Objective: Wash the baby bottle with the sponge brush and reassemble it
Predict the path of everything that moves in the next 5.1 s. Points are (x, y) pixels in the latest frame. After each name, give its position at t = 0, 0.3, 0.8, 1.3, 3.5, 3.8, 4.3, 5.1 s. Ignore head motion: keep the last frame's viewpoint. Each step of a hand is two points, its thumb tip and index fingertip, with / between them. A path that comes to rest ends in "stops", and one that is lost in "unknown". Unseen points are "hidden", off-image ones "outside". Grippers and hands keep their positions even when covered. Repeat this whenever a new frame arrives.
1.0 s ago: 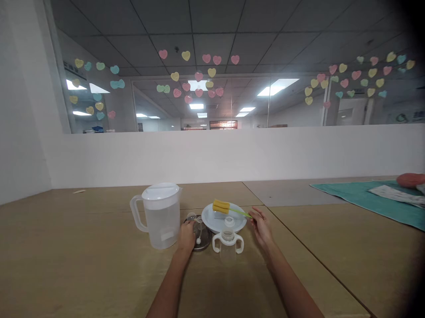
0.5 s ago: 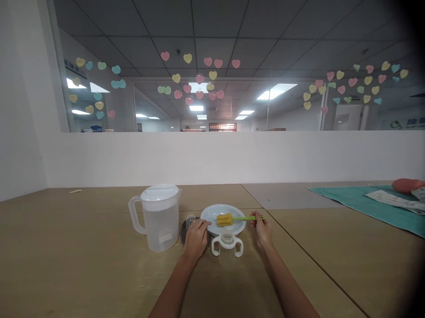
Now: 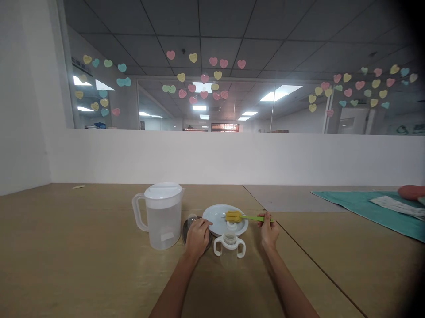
yellow sponge brush with green handle: (244, 217) (245, 219) (238, 224) (237, 223) hidden (237, 223) (244, 217) (245, 214)
clear baby bottle with white handles: (229, 249) (229, 249) (229, 249) (229, 249) (229, 249) (229, 249) (239, 251) (210, 222)
white bottle collar with nipple: (230, 227) (230, 227) (230, 227) (222, 227) hidden hidden (192, 231) (192, 231)
left hand: (206, 227)/(214, 224) (207, 228)/(213, 226) (213, 229)/(218, 226) (218, 232)/(222, 223) (194, 232)/(195, 224) (196, 227)/(196, 224) (243, 260)/(243, 240) (216, 229)/(210, 216)

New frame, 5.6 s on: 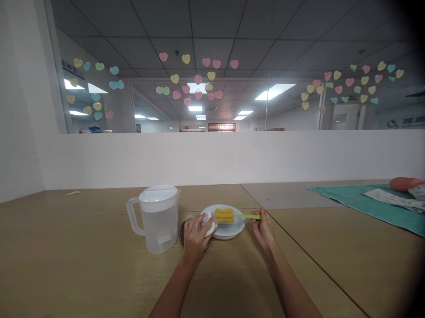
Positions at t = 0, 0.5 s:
yellow sponge brush with green handle: (236, 216) (229, 220)
left hand: (211, 229)/(212, 218) (216, 229)/(225, 222)

